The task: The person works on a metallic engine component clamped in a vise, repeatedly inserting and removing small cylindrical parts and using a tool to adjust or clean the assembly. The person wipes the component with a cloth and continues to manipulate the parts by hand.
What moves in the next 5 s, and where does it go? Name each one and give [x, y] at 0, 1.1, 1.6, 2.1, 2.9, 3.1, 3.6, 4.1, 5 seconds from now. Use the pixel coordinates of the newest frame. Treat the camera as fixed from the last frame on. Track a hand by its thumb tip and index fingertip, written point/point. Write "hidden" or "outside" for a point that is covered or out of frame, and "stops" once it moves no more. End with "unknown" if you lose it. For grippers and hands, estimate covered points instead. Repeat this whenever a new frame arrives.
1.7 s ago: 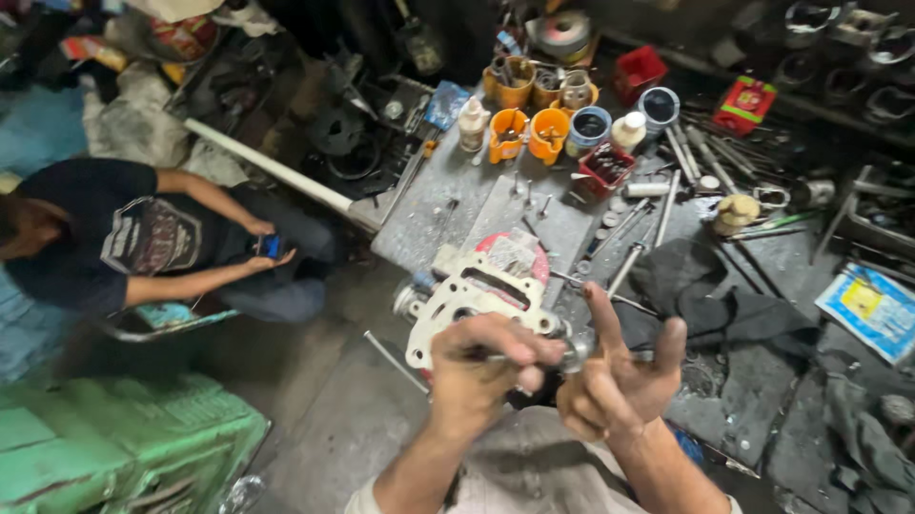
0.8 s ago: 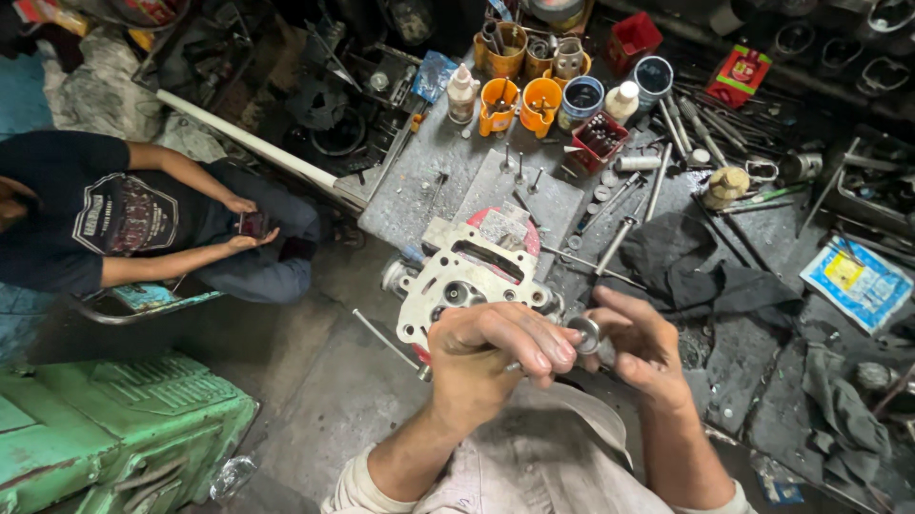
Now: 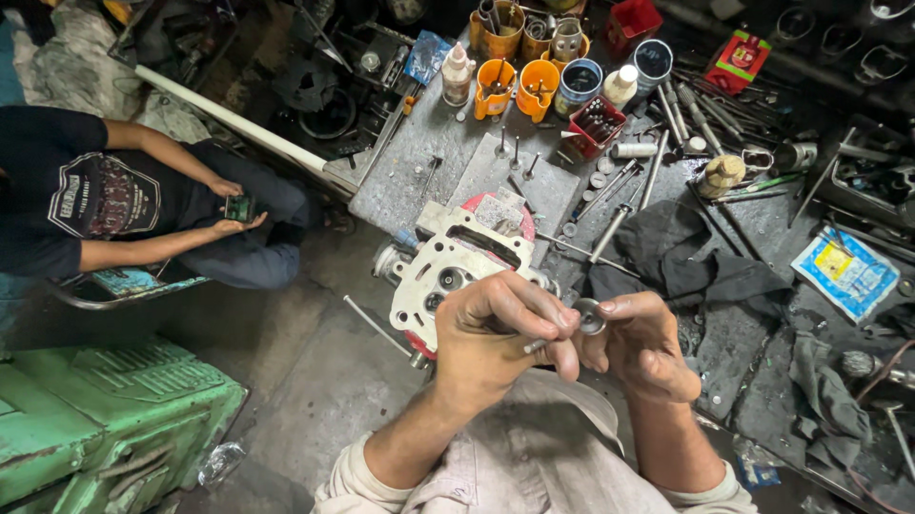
metal engine valve: [580, 321] [586, 328] [594, 335] [590, 332] [593, 333] [595, 333] [598, 339] [596, 336] [589, 337]
left hand: [557, 336]/[538, 335] [565, 338]/[545, 331] [572, 335]/[560, 339] [572, 337]/[555, 333] [577, 342]/[549, 328] [575, 334]/[553, 327] [568, 329]/[558, 339] [577, 337]/[568, 338] [569, 334]/[551, 353]
right hand: [654, 363]/[608, 310] [642, 352]/[605, 304] [639, 350]/[597, 308] [650, 355]/[615, 316] [638, 354]/[614, 310] [636, 354]/[611, 310] [629, 354]/[604, 313] [635, 360]/[616, 303] [579, 390]/[600, 307]

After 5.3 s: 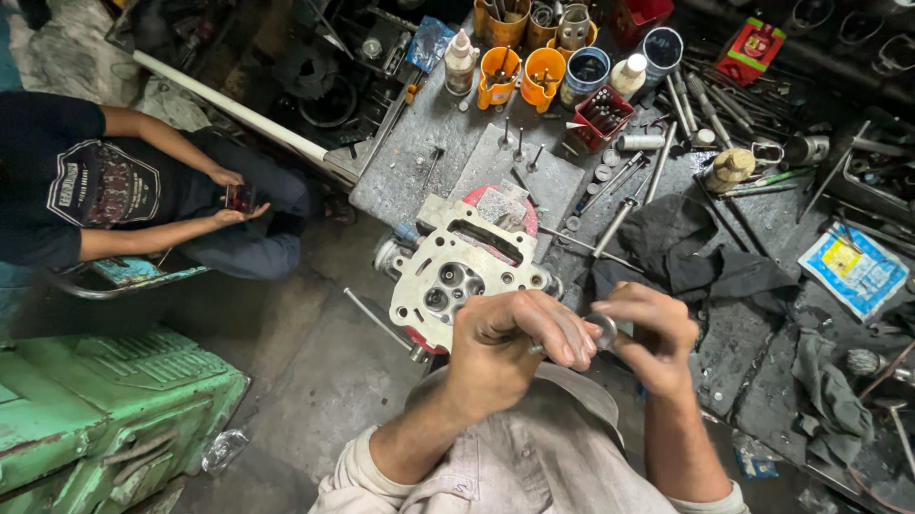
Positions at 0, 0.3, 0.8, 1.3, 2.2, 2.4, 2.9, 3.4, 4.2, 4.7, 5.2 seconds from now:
left hand: [565, 330]/[555, 353] [566, 333]/[570, 352] [581, 332]/[571, 340] [596, 350]/[565, 336] [584, 340]/[569, 333] [577, 339]/[562, 330] [579, 338]/[566, 336] [581, 328]/[577, 340] [586, 335]/[560, 320] [580, 330]/[569, 326] [579, 322]/[572, 330]
right hand: [606, 339]/[605, 310] [620, 356]/[620, 315] [626, 355]/[625, 320] [628, 354]/[631, 318] [627, 360]/[615, 322] [635, 352]/[620, 317] [624, 353]/[612, 308] [619, 351]/[606, 312] [623, 351]/[615, 317] [616, 349]/[606, 311] [614, 347]/[606, 311]

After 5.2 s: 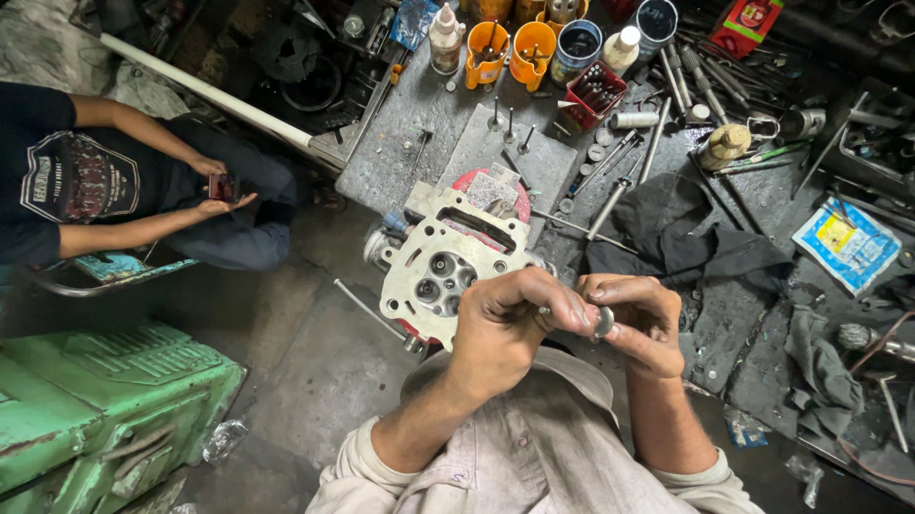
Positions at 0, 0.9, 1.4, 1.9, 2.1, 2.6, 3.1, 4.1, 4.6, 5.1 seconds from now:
metal engine valve: [595, 320] [579, 299] [584, 302] [590, 305] [591, 305] [594, 307] [585, 308] [423, 289] [463, 322] [425, 281]
left hand: [573, 311]/[566, 319] [580, 318]/[552, 297] [581, 319]/[558, 299] [577, 313]/[566, 304] [572, 305]/[568, 308] [568, 300]/[570, 314] [576, 317]/[555, 300] [422, 299]/[403, 307] [442, 396]/[432, 411] [346, 281]/[354, 257]
right hand: [609, 335]/[601, 299] [616, 331]/[609, 296] [613, 327]/[608, 288] [610, 326]/[608, 287] [610, 326]/[607, 287] [607, 326]/[603, 285] [610, 329]/[607, 292] [531, 336]/[528, 310] [465, 340]/[485, 304] [428, 291]/[429, 277]

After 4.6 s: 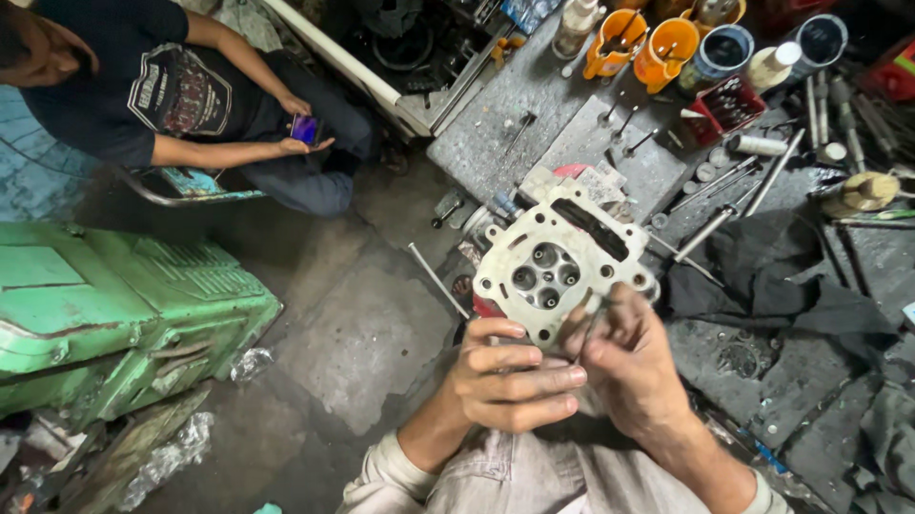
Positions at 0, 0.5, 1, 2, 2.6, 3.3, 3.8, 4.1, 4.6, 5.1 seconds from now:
metal engine valve: [592, 317] [562, 266] [555, 283] [547, 288] stops
left hand: [568, 389]/[568, 403] [453, 243]/[455, 220] [497, 248]/[503, 228] [502, 243]/[517, 220] [509, 247]/[528, 234] [509, 251]/[523, 233] [509, 249]/[523, 219] [510, 249]/[533, 246] [509, 249]/[524, 231] [510, 249]/[524, 228]
right hand: [596, 337]/[615, 303] [555, 276]/[575, 264] [562, 294]/[563, 287] [560, 327]/[552, 304] [542, 327]/[544, 297] [537, 323]/[542, 297] [543, 314]/[547, 298] [542, 310]/[547, 299] [542, 308]/[546, 295] [542, 309]/[551, 302]

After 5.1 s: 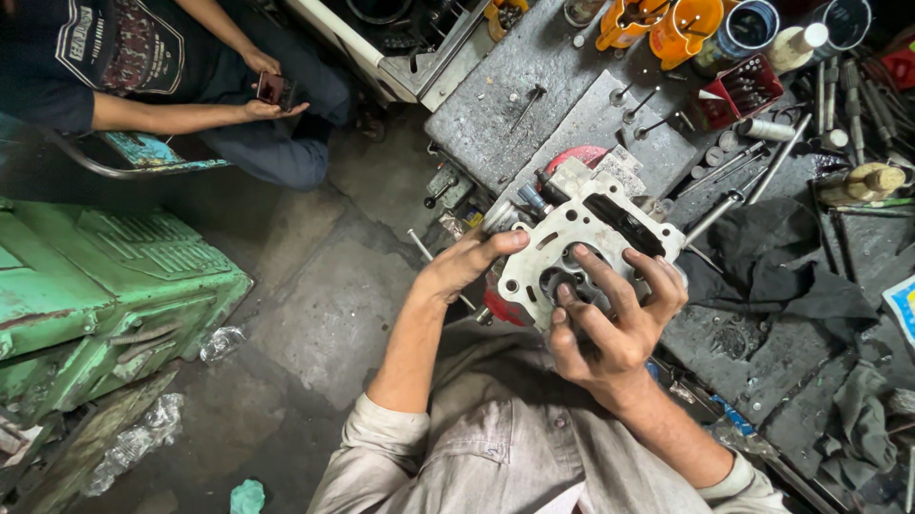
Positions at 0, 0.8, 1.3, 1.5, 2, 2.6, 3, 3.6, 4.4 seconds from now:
metal engine valve: [556, 284] [551, 283] [547, 283] [547, 284] [663, 237] [798, 182] [790, 243] [727, 256] [702, 190]
left hand: [518, 240]/[528, 214] [513, 240]/[521, 203] [509, 241]/[523, 222] [510, 240]/[521, 213] [511, 229]/[522, 202] [504, 224]/[506, 200] [496, 199]/[509, 186] [485, 200]/[485, 174] [467, 325]/[448, 296]
right hand: [558, 308]/[567, 300] [553, 309]/[558, 290] [548, 313]/[555, 295] [547, 311]/[551, 290] [537, 287]/[536, 241] [840, 180]/[844, 183] [789, 261]/[800, 242] [740, 260]/[750, 252] [692, 187]/[695, 180]

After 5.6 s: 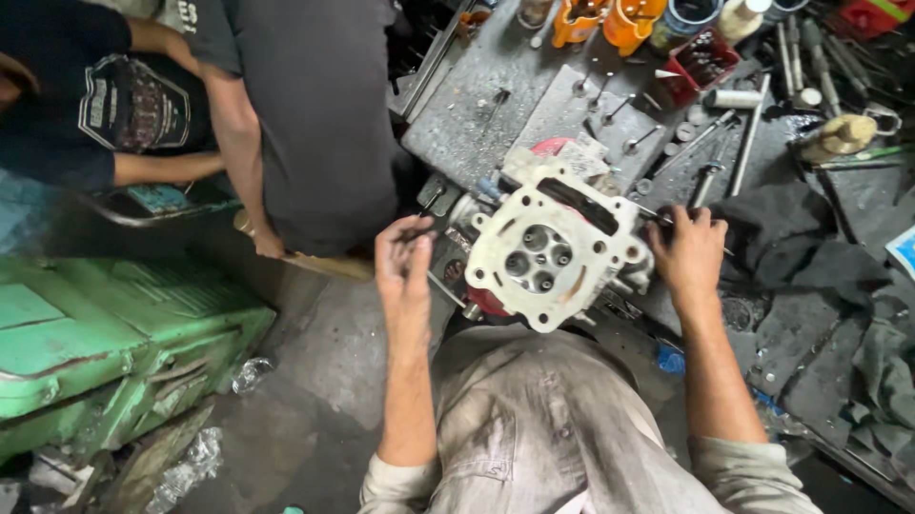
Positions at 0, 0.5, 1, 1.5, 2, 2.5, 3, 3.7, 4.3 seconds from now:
steel T-handle valve seat cutter: [696, 204] [675, 232] [646, 268] [605, 320] [598, 316] [579, 304] [578, 286] [482, 222] [535, 248]
left hand: [423, 241]/[415, 221] [430, 223]/[426, 204] [454, 200]/[459, 177] [480, 219]/[484, 191] [475, 222]/[482, 196] [470, 215]/[477, 193] [463, 203]/[467, 183] [510, 390]/[510, 348] [539, 274]/[543, 174]
right hand: [659, 223]/[678, 205] [806, 207]/[811, 206] unknown

